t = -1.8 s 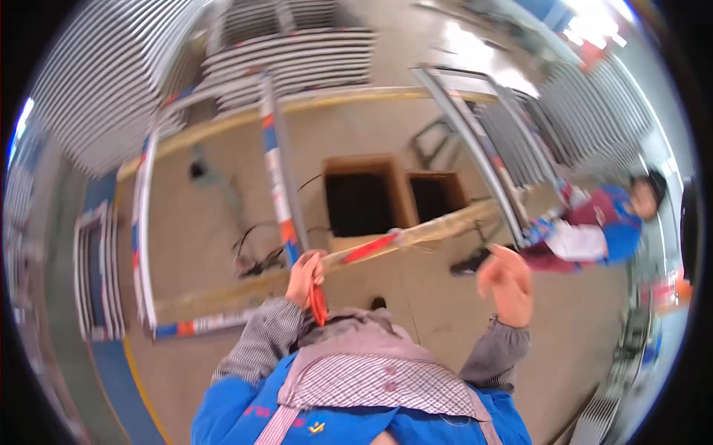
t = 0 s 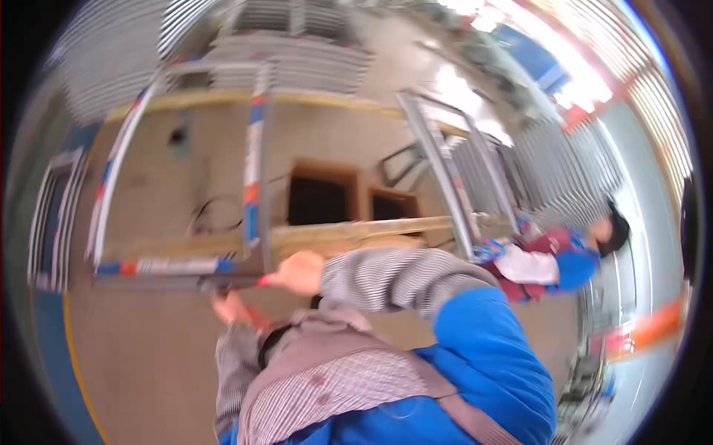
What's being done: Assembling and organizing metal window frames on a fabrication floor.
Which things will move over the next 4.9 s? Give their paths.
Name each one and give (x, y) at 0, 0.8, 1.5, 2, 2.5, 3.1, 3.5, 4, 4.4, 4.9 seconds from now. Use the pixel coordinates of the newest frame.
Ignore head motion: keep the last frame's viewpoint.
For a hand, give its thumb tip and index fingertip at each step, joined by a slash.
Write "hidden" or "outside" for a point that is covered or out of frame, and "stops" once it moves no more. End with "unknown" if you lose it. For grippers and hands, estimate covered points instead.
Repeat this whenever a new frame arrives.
brown metal window frame with printed tape: (184, 172) (184, 172) (184, 172) (184, 172) (184, 172) (184, 172) (181, 160) (191, 158) (219, 159) (257, 161)
red utility knife: (267, 279) (224, 272) (227, 279) (188, 286) (196, 211) (211, 234) (200, 224) stops
orange-handled scissors: (256, 319) (235, 302) (219, 306) (216, 321) (204, 222) (207, 243) (208, 226) stops
left hand: (232, 286)/(226, 280) (204, 277)/(206, 276) (191, 281)/(198, 285) (176, 299)/(186, 293) (150, 242)/(142, 235) (148, 245)/(146, 239) (139, 260)/(135, 241) (134, 276)/(129, 257) (167, 270)/(160, 271) (196, 270)/(187, 274)
right hand: (284, 282)/(277, 284) (242, 275)/(227, 273) (249, 270)/(227, 276) (217, 292)/(201, 273) (215, 222)/(203, 215) (211, 240)/(219, 237) (219, 243)/(225, 226) (215, 271)/(229, 256) (267, 232)/(281, 240) (309, 230)/(318, 235)

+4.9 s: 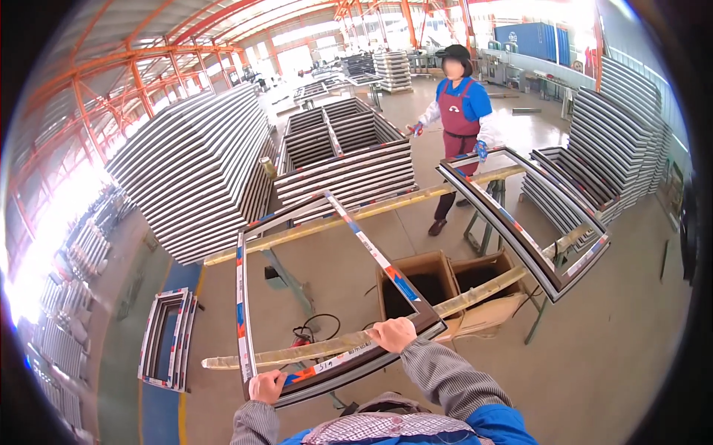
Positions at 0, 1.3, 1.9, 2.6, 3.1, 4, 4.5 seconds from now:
brown metal window frame with printed tape: (323, 289) (399, 267) (434, 237) (506, 189) (554, 197) (527, 213) (523, 204)
left hand: (285, 375)/(280, 379) (420, 306)/(407, 313) (488, 241)/(475, 250) (563, 211)/(553, 220) (596, 222)/(589, 227) (562, 240)/(558, 256) (563, 252)/(560, 251)
right hand: (369, 333)/(382, 334) (445, 287)/(454, 288) (606, 322)/(608, 320) (628, 301)/(628, 303) (629, 297)/(627, 300) (628, 314)/(627, 316) (623, 286)/(621, 290)

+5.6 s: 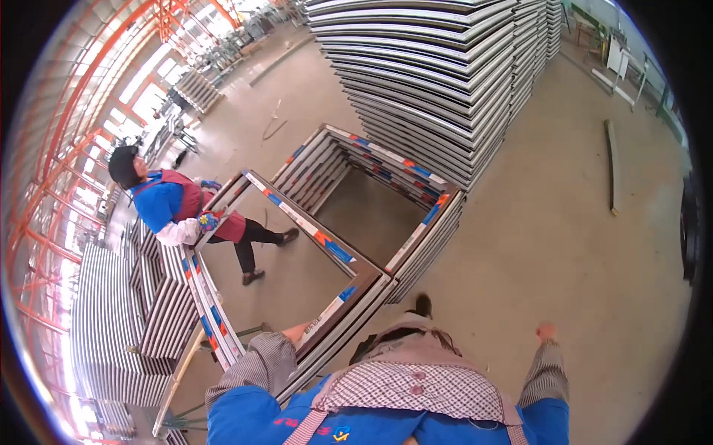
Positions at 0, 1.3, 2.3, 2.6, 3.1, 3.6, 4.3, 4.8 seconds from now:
brown metal window frame with printed tape: (273, 273) (343, 180) (353, 195) (350, 189) (302, 136) stops
brown metal window frame with printed tape: (280, 280) (347, 186) (358, 199) (355, 194) (351, 180) (351, 180) hidden hidden
left hand: (316, 318)/(321, 323) (418, 218)/(419, 232) (435, 229)/(431, 243) (431, 215)/(427, 230) (378, 72)/(394, 70) (446, 144)/outside unknown
right hand: (535, 337)/(537, 335) (491, 219)/(485, 220) (563, 237)/(569, 240) (551, 226)/(555, 231) (472, 162)/(475, 165) (424, 213)/(422, 217) (347, 364)/(350, 366) outside

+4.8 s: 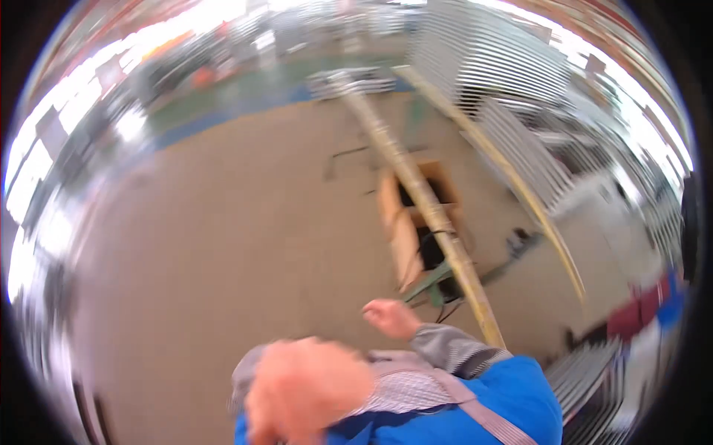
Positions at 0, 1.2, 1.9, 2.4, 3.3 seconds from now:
left hand: outside (214, 75)/(222, 81) (207, 70)/(218, 75) (215, 60)/(225, 64) (244, 27)/(246, 31)
right hand: (369, 315)/(368, 312) (284, 142)/(286, 145) (319, 178)/(322, 186) (276, 86)/(278, 88) (293, 100)/(295, 105)

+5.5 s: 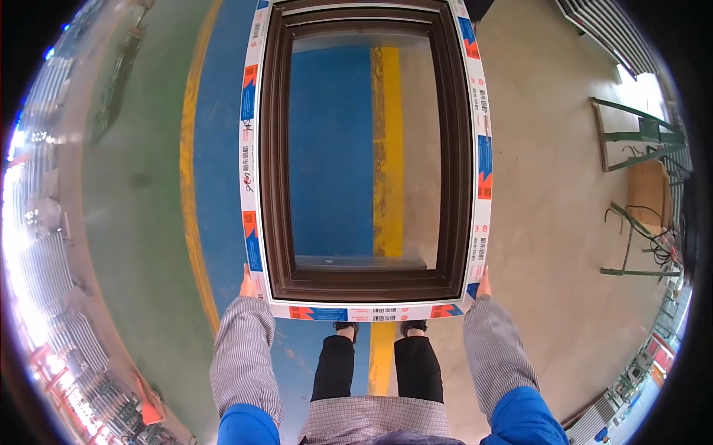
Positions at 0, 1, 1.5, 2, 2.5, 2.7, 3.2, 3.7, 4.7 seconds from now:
window frame with white protective film: (365, 156) (371, 160) (392, 177) (380, 198) (413, 209) (431, 187) (526, 231) (565, 210) (610, 228)
window frame with white protective film: (365, 160) (371, 160) (388, 175) (380, 191) (410, 197) (426, 180) (514, 211) (552, 196) (575, 170)
left hand: (243, 263)/(262, 263) (242, 229)/(258, 223) (243, 190)/(258, 185) (242, 198)/(253, 185) (255, 218)/(273, 207) (247, 233)/(264, 220) (365, 268)/(383, 254) (404, 257)/(407, 242) (466, 307)/(459, 305)
right hand: (485, 265)/(469, 264) (491, 273)/(473, 271) (485, 298)/(489, 275) (478, 325)/(467, 309) (512, 304)/(511, 282) (523, 260)/(513, 237) (580, 305)/(581, 286) (586, 290)/(596, 272) (569, 341)/(582, 332)

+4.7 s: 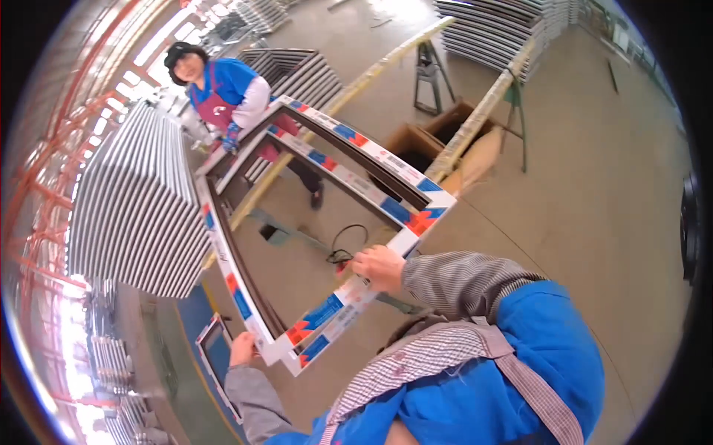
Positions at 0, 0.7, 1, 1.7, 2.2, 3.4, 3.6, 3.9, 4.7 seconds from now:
window frame with white protective film: (312, 217) (371, 96) (405, 73) (484, 54) (475, 69) (462, 57) stops
window frame with white protective film: (306, 243) (306, 243) (306, 243) (306, 243) (306, 243) (306, 243) (313, 219) (309, 217) (331, 138)
left hand: (250, 337)/(255, 340) (353, 61)/(352, 66) (488, 155)/(466, 137) (535, 93)/(523, 89) (539, 96)/(529, 90) (576, 316)/(571, 321) (556, 355)/(550, 361) (514, 378)/(508, 383) (377, 234)/(364, 220)
right hand: (363, 290)/(364, 273) (473, 140)/(472, 135) (502, 59)/(492, 58) (553, 66)/(538, 65) (546, 75)/(533, 78) (416, 253)/(385, 233) (381, 292)/(360, 275) (376, 294)/(364, 281) (360, 189)/(361, 188)

